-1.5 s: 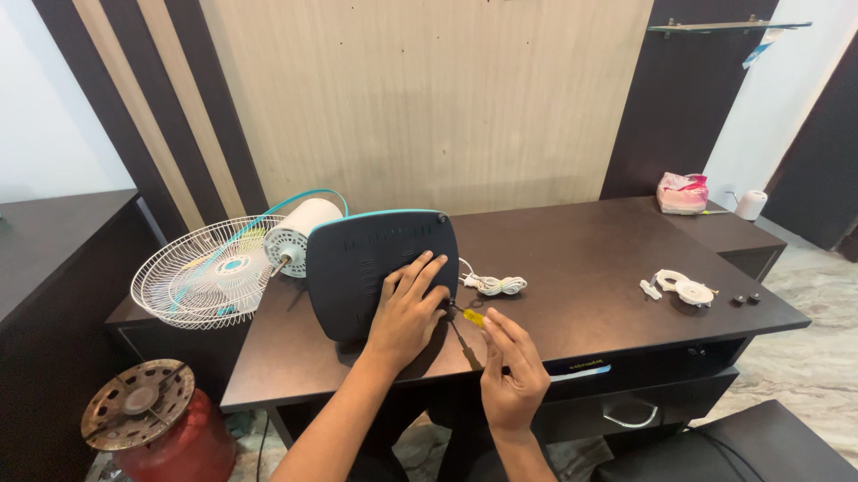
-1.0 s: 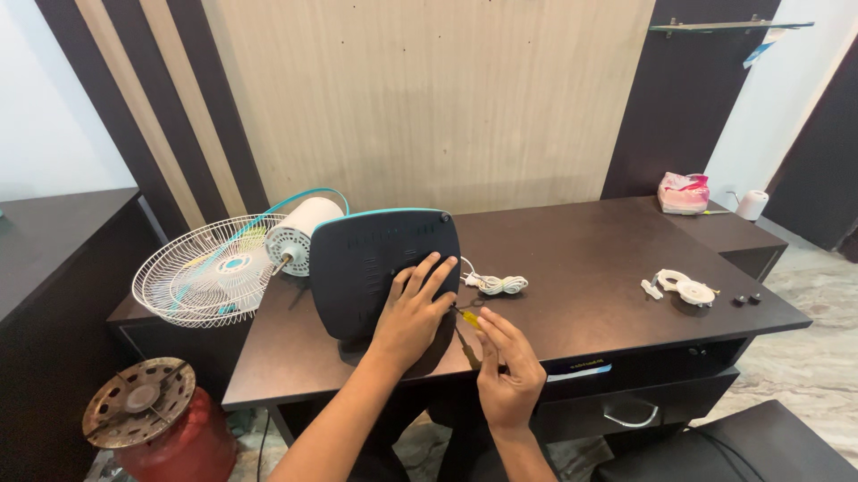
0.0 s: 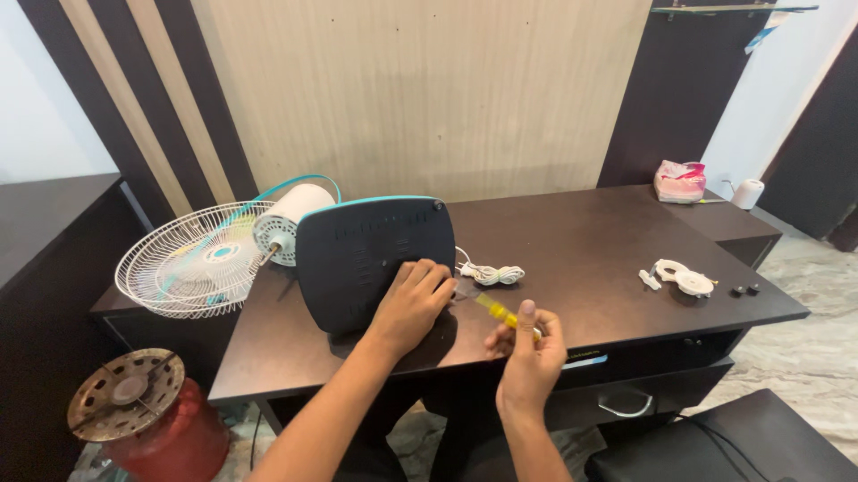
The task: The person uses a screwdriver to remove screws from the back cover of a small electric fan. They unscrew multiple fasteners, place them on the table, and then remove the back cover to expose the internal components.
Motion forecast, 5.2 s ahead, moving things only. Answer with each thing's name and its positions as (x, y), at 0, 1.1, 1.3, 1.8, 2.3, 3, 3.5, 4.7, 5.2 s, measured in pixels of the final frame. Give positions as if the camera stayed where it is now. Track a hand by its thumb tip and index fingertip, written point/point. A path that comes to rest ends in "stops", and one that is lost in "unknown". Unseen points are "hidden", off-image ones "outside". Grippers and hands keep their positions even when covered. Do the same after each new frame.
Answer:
yellow screwdriver: (501, 313) (481, 314) (490, 309) (546, 231) (541, 227) (500, 202) (451, 258) (474, 262) (474, 254)
table fan with black and teal base: (353, 257) (353, 257) (353, 257) (353, 257) (353, 257) (353, 257) (332, 262) (362, 280) (365, 277)
small black rubber foot: (453, 293) (459, 294) (472, 288) hidden hidden (687, 276) stops
left hand: (444, 302)/(451, 286) (449, 306)/(456, 296) (462, 307)/(466, 296) (511, 283)/(505, 273) (479, 263)/(479, 263) (429, 277)/(425, 272) (417, 203)/(395, 193) (433, 223)/(438, 214) (430, 223)/(439, 214)
right hand: (525, 305)/(516, 319) (464, 294)/(463, 293) (478, 290)/(476, 288) (534, 235)/(540, 231) (535, 236)/(542, 230) (471, 190)/(461, 198) (433, 257)/(440, 233) (461, 253)/(460, 244) (465, 251)/(469, 242)

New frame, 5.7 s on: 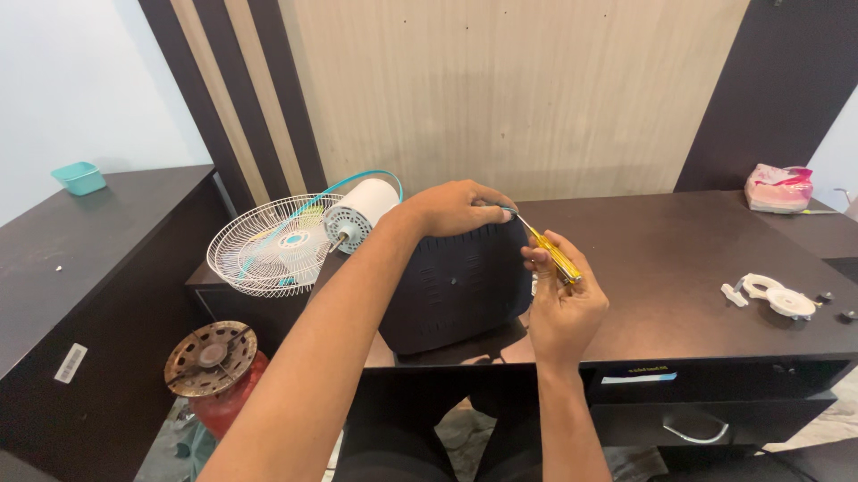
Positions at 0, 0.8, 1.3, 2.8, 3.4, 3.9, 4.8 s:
yellow screwdriver: (550, 249) (559, 238) (551, 227) (538, 225) (545, 228) (540, 224) (548, 233)
table fan with black and teal base: (432, 269) (429, 271) (426, 268) (417, 266) (424, 263) (423, 263) (414, 273)
left hand: (505, 219)/(512, 210) (499, 194)/(516, 210) (486, 200)/(517, 208) (510, 238)/(512, 212) (511, 239)/(515, 211) (505, 243)/(510, 197) (482, 253)/(480, 212)
right hand: (539, 249)/(544, 232) (544, 234)/(563, 221) (541, 226)/(554, 213) (553, 228)/(550, 209) (543, 234)/(557, 212) (551, 236)/(554, 214) (557, 238)/(571, 209)

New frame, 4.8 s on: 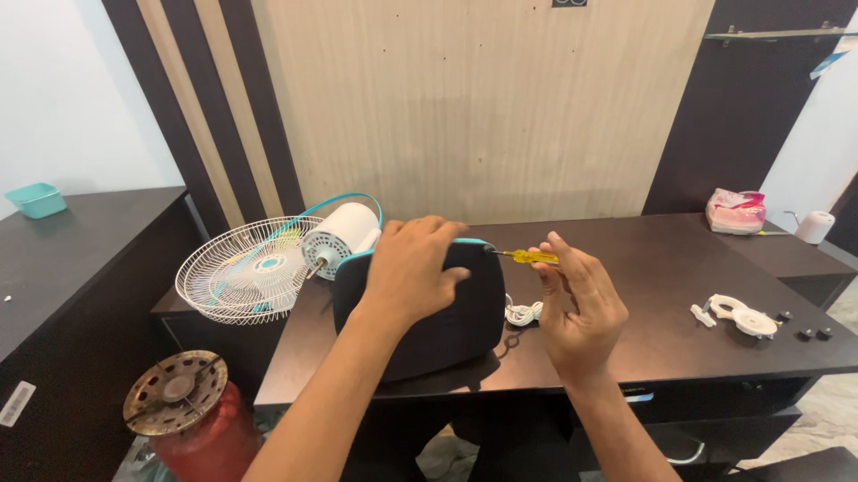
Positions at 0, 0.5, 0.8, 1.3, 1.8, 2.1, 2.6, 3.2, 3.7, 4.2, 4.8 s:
yellow screwdriver: (528, 256) (523, 251) (511, 254) (509, 255) (513, 253) (507, 252) (523, 251) (568, 313) (535, 292) (532, 280) (530, 279)
left hand: (464, 274)/(462, 233) (489, 258)/(489, 241) (490, 256)/(489, 240) (483, 254)/(490, 239) (487, 253)/(488, 238) (487, 254)/(485, 239) (489, 256)/(491, 240) (497, 260)/(488, 241) (491, 259)/(488, 244) stops
right hand: (537, 260)/(549, 232) (531, 254)/(534, 232) (522, 262)/(518, 245) (520, 265)/(516, 247) (531, 264)/(522, 246) (518, 265)/(511, 246) (540, 258)/(543, 239) (596, 270)/(578, 274) (566, 287)/(566, 281) (539, 292)/(554, 277) (532, 293)/(547, 278)

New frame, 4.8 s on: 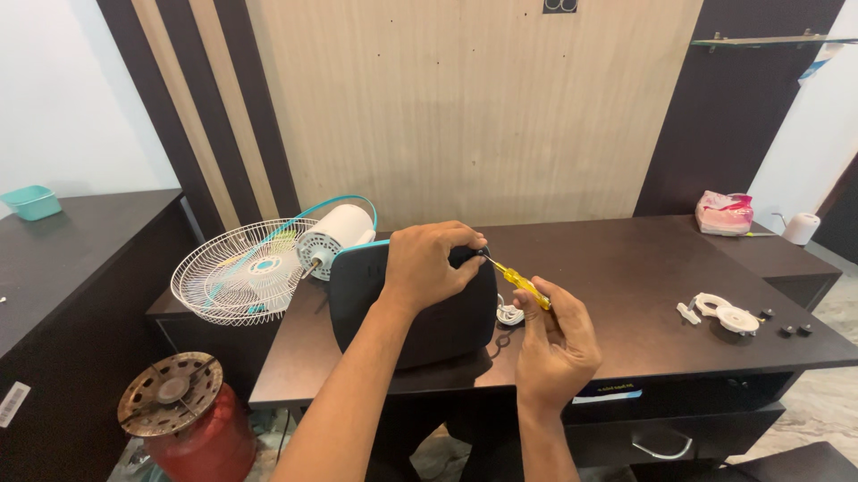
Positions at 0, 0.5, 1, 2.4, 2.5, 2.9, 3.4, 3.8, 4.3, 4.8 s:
yellow screwdriver: (517, 280) (507, 281) (506, 278) (500, 276) (503, 281) (510, 280) stops
right hand: (520, 293)/(534, 278) (502, 295)/(525, 273) (509, 296)/(522, 276) (507, 300)/(511, 283) (509, 299)/(521, 280) (522, 298)/(535, 286) (517, 298)/(532, 288) (519, 298)/(536, 290) (519, 298)/(536, 291) (516, 299)/(537, 298)

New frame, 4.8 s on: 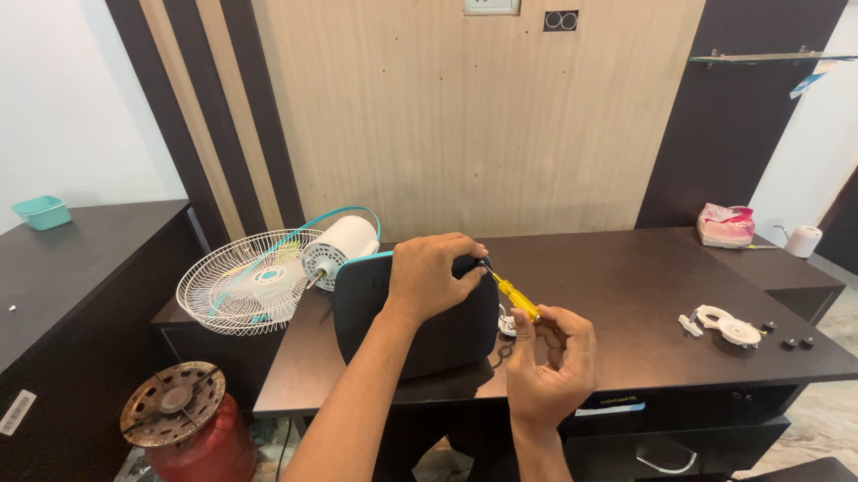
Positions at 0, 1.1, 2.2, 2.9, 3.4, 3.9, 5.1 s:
right hand: (518, 309)/(539, 309) (505, 314)/(516, 305) (498, 316)/(506, 300) (500, 319)/(506, 307) (502, 316)/(509, 304) (509, 314)/(519, 301) (511, 314)/(525, 301)

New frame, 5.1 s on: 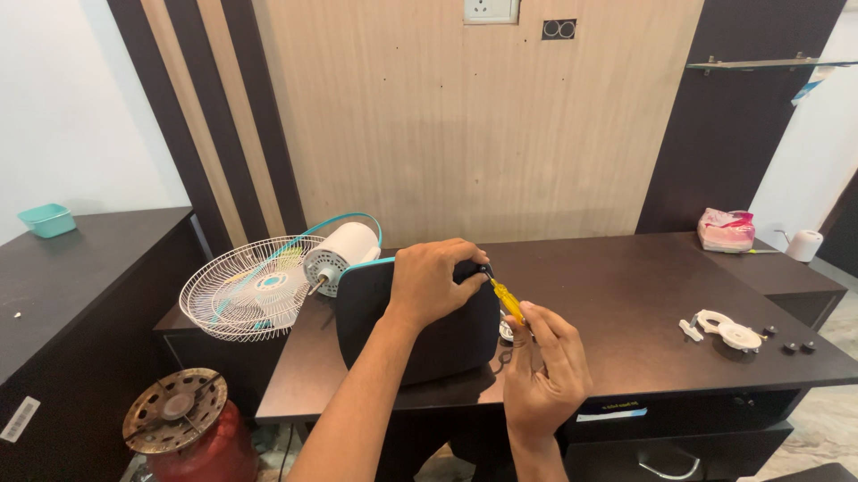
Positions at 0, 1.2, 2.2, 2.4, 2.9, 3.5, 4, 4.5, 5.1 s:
yellow screwdriver: (507, 299) (499, 295) (498, 295) (516, 307) (544, 346) (537, 358) (518, 377) (527, 381) (700, 351)
small black rubber foot: (483, 268) (481, 268) (481, 268) (481, 268) (482, 268) (484, 271) (509, 286) (538, 303) (663, 331)
left hand: (482, 279)/(478, 264) (481, 279)/(478, 264) (483, 281)/(480, 264) (485, 279)/(479, 263) (484, 280)/(480, 263) (487, 281)/(483, 266) (503, 296)/(507, 278) (529, 312)/(539, 292) (609, 357)/(607, 325)
right hand: (511, 318)/(524, 305) (502, 322)/(509, 308) (510, 316)/(511, 303) (529, 316)/(540, 299) (573, 319)/(561, 297) (560, 309)/(543, 304) (530, 307)/(504, 305) (552, 307)/(531, 322) (678, 333)/(674, 349)

